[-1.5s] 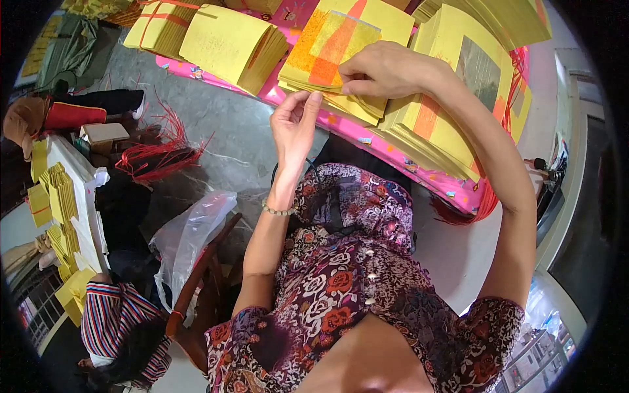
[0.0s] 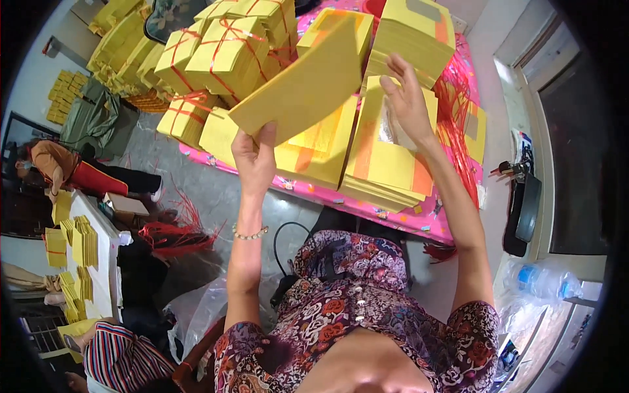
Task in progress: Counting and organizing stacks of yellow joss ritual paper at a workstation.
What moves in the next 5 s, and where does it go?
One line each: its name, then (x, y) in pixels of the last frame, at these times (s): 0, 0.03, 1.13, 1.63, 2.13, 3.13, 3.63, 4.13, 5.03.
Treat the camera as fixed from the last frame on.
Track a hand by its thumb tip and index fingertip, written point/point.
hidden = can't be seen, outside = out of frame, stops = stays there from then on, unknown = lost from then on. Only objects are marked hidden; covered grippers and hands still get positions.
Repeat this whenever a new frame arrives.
sheaf of yellow joss paper with gold foil: (303, 84) (308, 84) (375, 114) (375, 113) (380, 123) (380, 118) (383, 124) stops
left hand: (270, 123)/(271, 110) (273, 124)/(273, 111) (328, 131)/(317, 107) (329, 135)/(315, 106) (363, 132)/(364, 104) (360, 110)/(352, 88) (369, 122)/(365, 95) (366, 129)/(362, 106) (368, 126)/(362, 100)
right hand: (384, 79)/(389, 59) (389, 78)/(395, 56) (436, 113)/(439, 101) (441, 116)/(439, 105) (380, 123)/(377, 95) (396, 114)/(389, 101) (395, 131)/(398, 99) (395, 140)/(397, 109) (400, 129)/(399, 109)

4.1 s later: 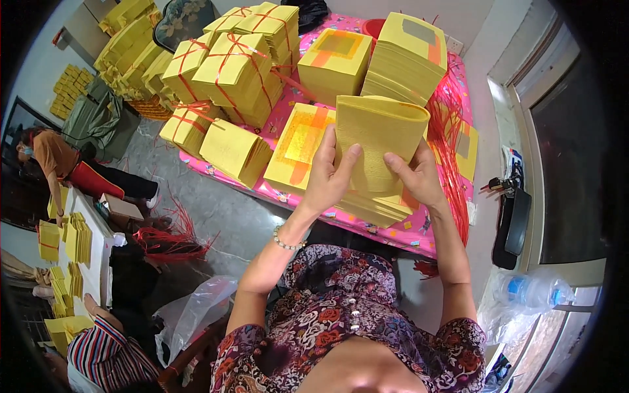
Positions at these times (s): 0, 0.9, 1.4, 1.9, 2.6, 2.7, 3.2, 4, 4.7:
sheaf of yellow joss paper with gold foil: (378, 140) (379, 141) (378, 150) (367, 134) (365, 138) (366, 139) (366, 139) (363, 159) (330, 187)
left hand: (359, 146)/(357, 124) (362, 144)/(357, 119) (361, 152)/(358, 130) (356, 118)/(358, 111) (355, 121)/(356, 117) (355, 122)/(356, 119) (356, 123)/(356, 112) (345, 152)/(342, 127) (312, 177)/(309, 151)
right hand: (387, 157)/(389, 128) (392, 147)/(392, 128) (387, 159)/(386, 144) (378, 117)/(374, 113) (377, 120)/(372, 118) (377, 120)/(373, 118) (378, 124)/(373, 118) (384, 147)/(381, 125) (356, 165)/(358, 169)

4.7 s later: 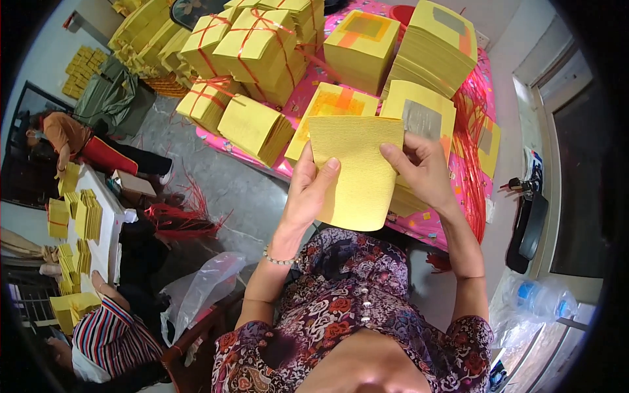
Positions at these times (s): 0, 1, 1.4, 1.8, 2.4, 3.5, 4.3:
sheaf of yellow joss paper with gold foil: (356, 169) (290, 207) (278, 196) (294, 203) (292, 202) (251, 123) (256, 124)
left hand: (338, 158)/(336, 130) (273, 208)/(269, 191) (261, 201)/(257, 186) (278, 203)/(274, 188) (279, 202)/(277, 187) (240, 127)/(236, 125) (245, 127)/(231, 128)
right hand: (383, 148)/(384, 153) (319, 218)/(339, 221) (319, 213)/(332, 217) (316, 180)/(317, 177) (318, 194)/(323, 194) (262, 106)/(270, 106) (268, 109)/(276, 107)

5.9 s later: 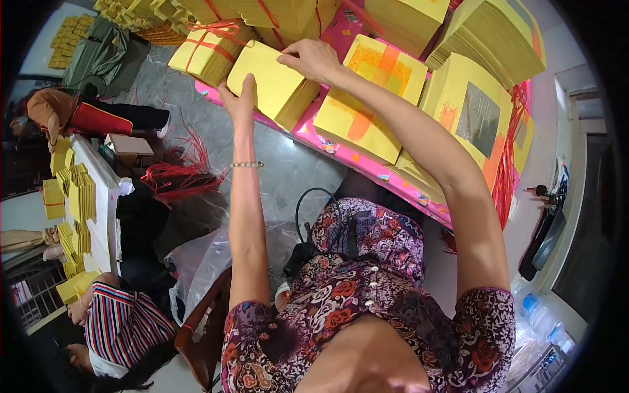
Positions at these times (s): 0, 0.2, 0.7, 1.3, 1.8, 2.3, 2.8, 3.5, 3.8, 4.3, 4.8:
sheaf of yellow joss paper with silver foil: (472, 122) (472, 122) (472, 122) (472, 122) (472, 122) (472, 122) (472, 122) (472, 122) (456, 116) (462, 125) (465, 127)
left hand: (251, 76)/(227, 76) (249, 76)/(232, 76) (249, 76)/(234, 76) (251, 77)/(230, 78) (252, 77)/(229, 79) (256, 76)/(228, 78) (263, 78)/(219, 80) (304, 82)/(286, 62) (417, 166)/(419, 126) (420, 160)/(427, 133) (418, 163)/(427, 138)
right hand: (280, 61)/(285, 58) (280, 60)/(285, 60) (277, 58)/(288, 65) (277, 51)/(277, 53) (298, 74)/(316, 71) (296, 72)/(317, 67) (303, 73)/(323, 70) (475, 87)/(477, 82) (486, 75)/(491, 65) (484, 79)/(484, 71) (488, 84)/(489, 75)

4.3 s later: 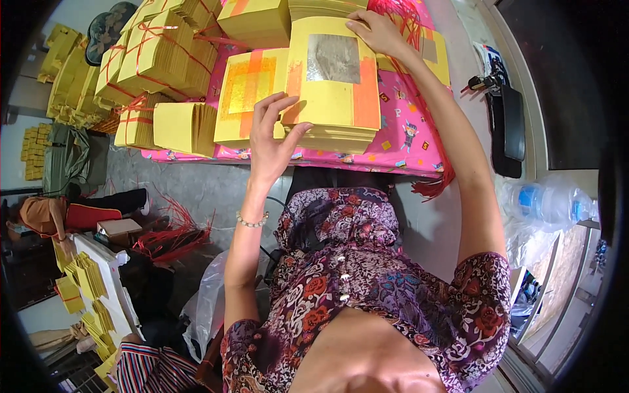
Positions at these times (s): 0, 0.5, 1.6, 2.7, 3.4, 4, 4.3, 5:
left hand: (306, 124)/(294, 98) (307, 128)/(298, 103) (302, 126)/(298, 104) (298, 113)/(298, 100) (299, 115)/(299, 100) (302, 118)/(299, 100) (309, 119)/(301, 102) (306, 106)/(300, 103)
right hand: (348, 23)/(350, 18) (352, 24)/(356, 18) (361, 108)/(363, 102) (366, 98)/(366, 101) (365, 97)/(365, 101) (364, 96)/(366, 101) (363, 98)/(366, 102) (370, 122)/(363, 102)

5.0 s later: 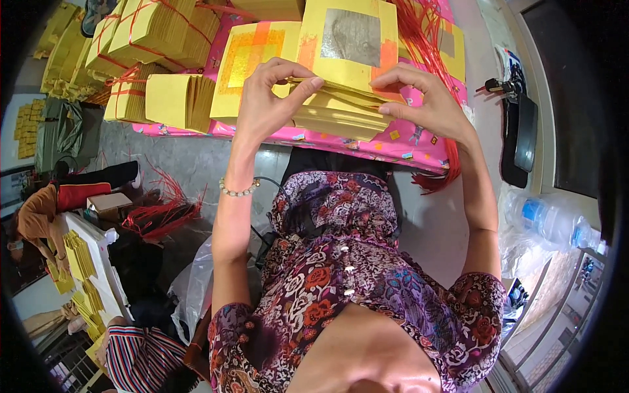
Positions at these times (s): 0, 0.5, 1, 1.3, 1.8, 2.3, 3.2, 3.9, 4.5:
sheaf of yellow joss paper with silver foil: (349, 46) (351, 46) (352, 17) (331, 2) (347, 27) (346, 26) (354, 27) (351, 23) (350, 24)
left hand: (318, 84)/(311, 81) (335, 101)/(323, 78) (324, 55)/(339, 39) (278, 29)/(277, 18) (278, 38)/(272, 25) (273, 38)/(267, 24) (281, 23)/(261, 7) (275, 32)/(262, 18) (267, 25)/(264, 11)
right hand: (386, 109)/(381, 87) (387, 92)/(385, 83) (415, 55)/(414, 28) (433, 17)/outside (434, 25)/(418, 21) (434, 28)/(420, 18) (440, 27)/(428, 19) (440, 26)/(428, 16) (447, 19)/(429, 12)

